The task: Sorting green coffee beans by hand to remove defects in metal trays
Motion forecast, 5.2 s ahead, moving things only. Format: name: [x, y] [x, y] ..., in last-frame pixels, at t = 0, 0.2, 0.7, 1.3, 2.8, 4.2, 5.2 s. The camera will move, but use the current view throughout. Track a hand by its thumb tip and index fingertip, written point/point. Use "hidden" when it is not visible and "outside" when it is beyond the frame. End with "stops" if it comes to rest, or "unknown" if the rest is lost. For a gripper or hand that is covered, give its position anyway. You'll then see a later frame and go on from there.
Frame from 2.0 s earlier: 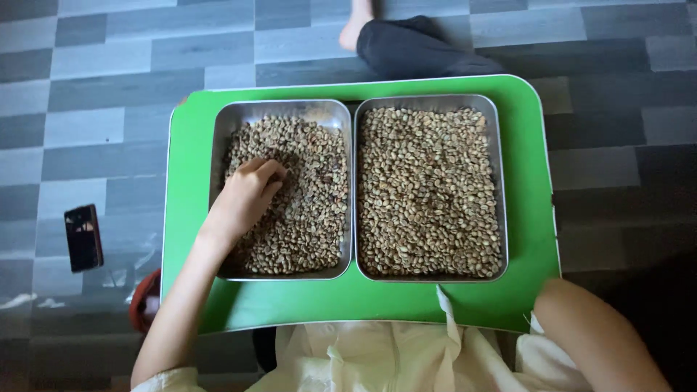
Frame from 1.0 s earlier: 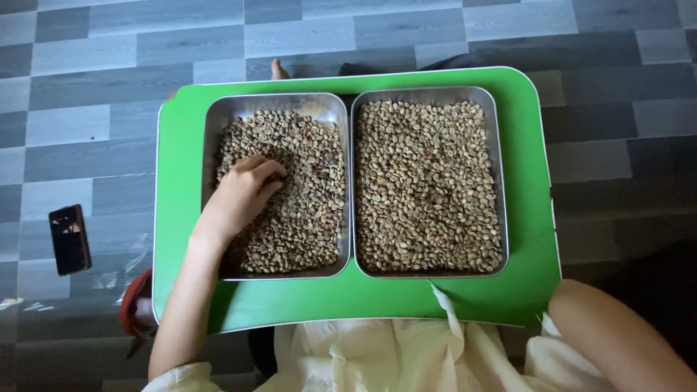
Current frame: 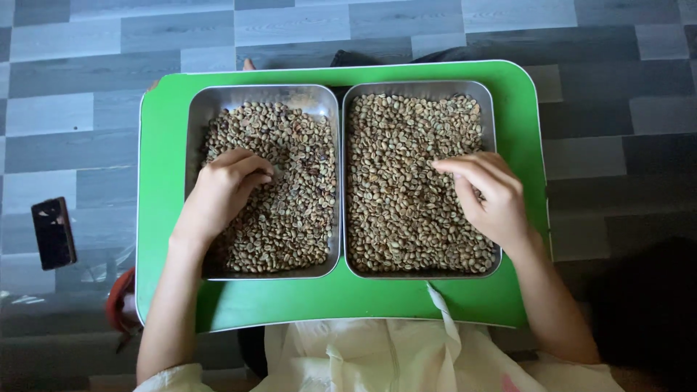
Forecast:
small handful of green coffee beans: hidden hidden hidden hidden hidden [259, 167] [346, 229]
left hand: [272, 177]/[274, 174] [281, 181]/[284, 177] [324, 195]/[341, 184] [346, 198]/[388, 183] [282, 180]/[299, 170] [261, 161]/[269, 158] [321, 217]/[361, 188]
right hand: [462, 171]/[437, 164] [463, 170]/[437, 165] [441, 193]/[418, 185] [380, 234]/[369, 210] [407, 199]/[403, 197] [394, 218]/[384, 216] [389, 231]/[370, 212]

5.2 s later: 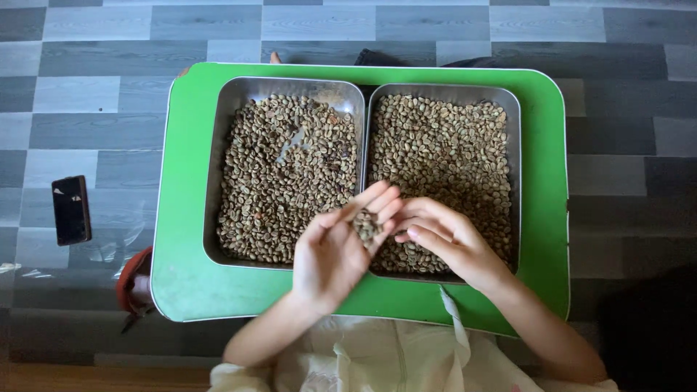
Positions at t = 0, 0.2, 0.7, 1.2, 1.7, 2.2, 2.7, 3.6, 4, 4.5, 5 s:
small handful of green coffee beans: [366, 225] [377, 225] [392, 229] [399, 230] [408, 220] hidden hidden hidden hidden hidden hidden
small handful of green coffee beans: hidden hidden hidden hidden hidden hidden hidden [268, 172] [308, 218] [373, 228] [378, 232]
left hand: [342, 211]/[383, 186] [348, 212]/[386, 175] [354, 222]/[389, 170] [370, 236]/[415, 189] [374, 260]/[397, 239] [299, 162]/[312, 135] [308, 159]/[315, 135] [251, 153]/[253, 155] [302, 196]/[314, 187] [348, 201]/[389, 172] [361, 216]/[406, 192]
right hand: [408, 230]/[389, 211] [407, 233]/[382, 212] [412, 227]/[390, 211] [413, 224]/[388, 211] [420, 214]/[389, 204] [453, 196]/[426, 178] [427, 217]/[400, 209] [426, 218]/[402, 217] [425, 218]/[402, 219] [405, 255]/[397, 246] [368, 262]/[367, 248]

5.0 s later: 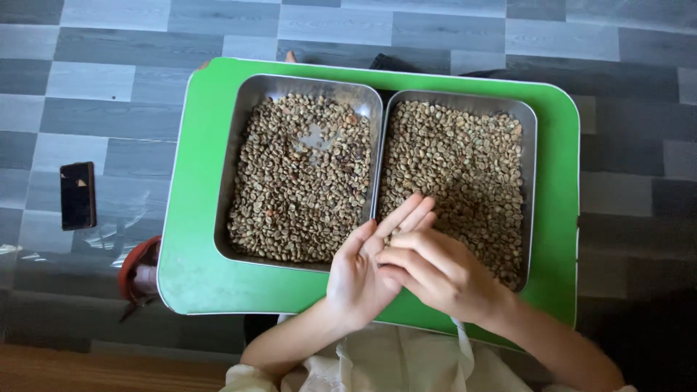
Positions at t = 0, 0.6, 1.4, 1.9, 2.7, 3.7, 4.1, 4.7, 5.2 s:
small handful of green coffee beans: [390, 238] [367, 248] [375, 252] [382, 253] [385, 249] [408, 239] [417, 243] stops
left hand: [375, 222]/[421, 201] [349, 221]/[394, 194] [356, 224]/[398, 196] [376, 232]/[407, 202] [372, 223]/[412, 201] [381, 221]/[419, 195] [388, 224]/[430, 201] [395, 228]/[430, 202] [398, 230]/[431, 201]
right hand: [381, 268]/[380, 255] [384, 262]/[385, 261] [393, 263]/[394, 259] [404, 255]/[403, 237] [408, 268]/[394, 250] [424, 238]/[418, 231] [448, 222]/[441, 211] [452, 217]/[442, 208] [445, 225]/[437, 217]

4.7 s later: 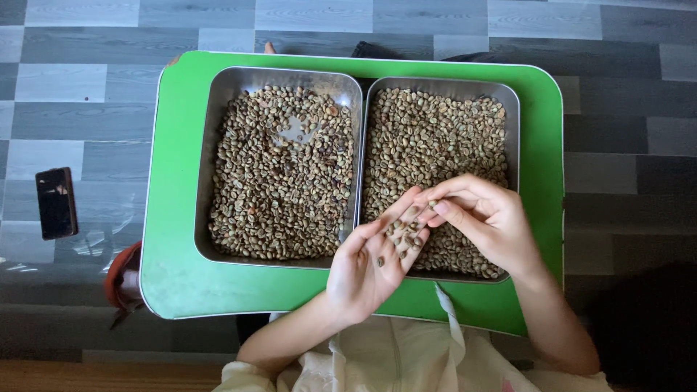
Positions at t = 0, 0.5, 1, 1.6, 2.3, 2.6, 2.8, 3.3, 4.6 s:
single green coffee bean: [432, 204] [423, 212] [426, 206] [421, 228] [417, 231] [416, 230] [416, 230] [407, 224] hidden
left hand: [382, 221]/[417, 193] [385, 223]/[417, 191] [427, 241]/[427, 182] [426, 233]/[432, 211] [421, 233]/[419, 219] [418, 232]/[417, 218] [419, 232]/[416, 219] [408, 226]/[405, 224] [307, 207]/[322, 201]
right hand: [438, 206]/[429, 198] [432, 215]/[423, 207] [433, 208]/[425, 199] [427, 227]/[427, 224] [422, 233]/[418, 232] [421, 232]/[415, 231] [420, 231]/[416, 229] [413, 231]/[410, 232] [401, 225]/[386, 222]

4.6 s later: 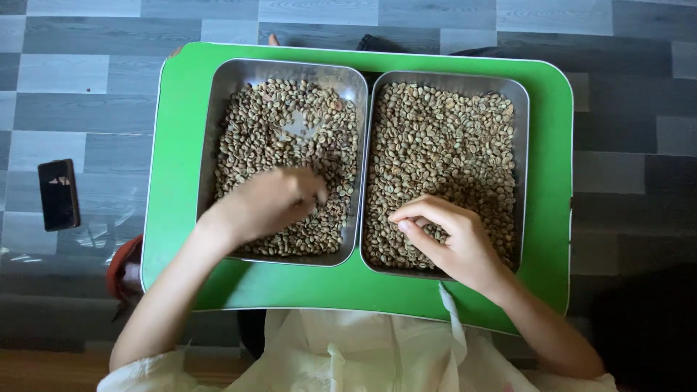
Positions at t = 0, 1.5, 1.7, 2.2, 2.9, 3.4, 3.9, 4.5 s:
small handful of green coffee beans: hidden hidden hidden [284, 195] [327, 218] [370, 231] [341, 234] [343, 244]
left hand: [308, 204]/[324, 198] [295, 232]/[292, 203] [295, 230]/[299, 197] [287, 181]/[293, 181] [307, 206]/[349, 183] [343, 216]/[388, 187] [313, 227]/[352, 188] [318, 224]/[349, 204]
right hand: [404, 224]/[389, 221] [438, 215]/[420, 213] [431, 216]/[416, 216] [426, 222]/[411, 221] [414, 227]/[398, 223] [404, 240]/[392, 230] [361, 221]/[354, 223] [331, 214]/[330, 216]

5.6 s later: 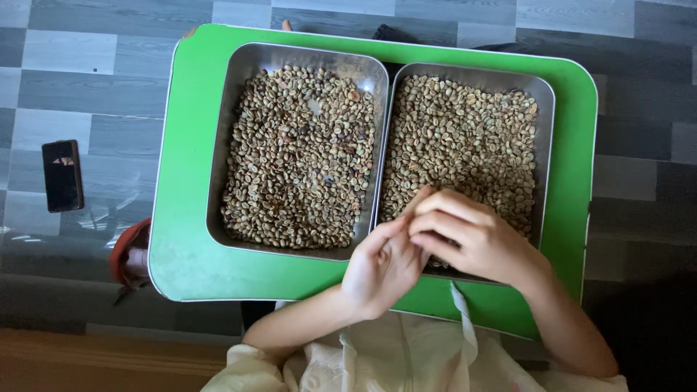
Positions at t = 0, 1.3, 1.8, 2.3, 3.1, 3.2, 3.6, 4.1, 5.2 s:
small handful of green coffee beans: hidden hidden hidden hidden [282, 168] [273, 164] [282, 176] [403, 185] hidden
left hand: [400, 221]/[429, 188] [303, 207]/[321, 179] [304, 201]/[324, 189] [307, 199]/[326, 190] [282, 161]/[285, 153] [269, 158]/[272, 150] [280, 159]/[297, 164] [380, 156]/[430, 134] [314, 205]/[324, 178]
right hand: [416, 240]/[415, 232] [434, 206]/[427, 205] [432, 208]/[425, 208] [429, 209]/[423, 207] [429, 210]/[422, 208] [429, 210]/[422, 208] [430, 211]/[422, 210] [445, 209]/[445, 196] [457, 194]/[445, 194]

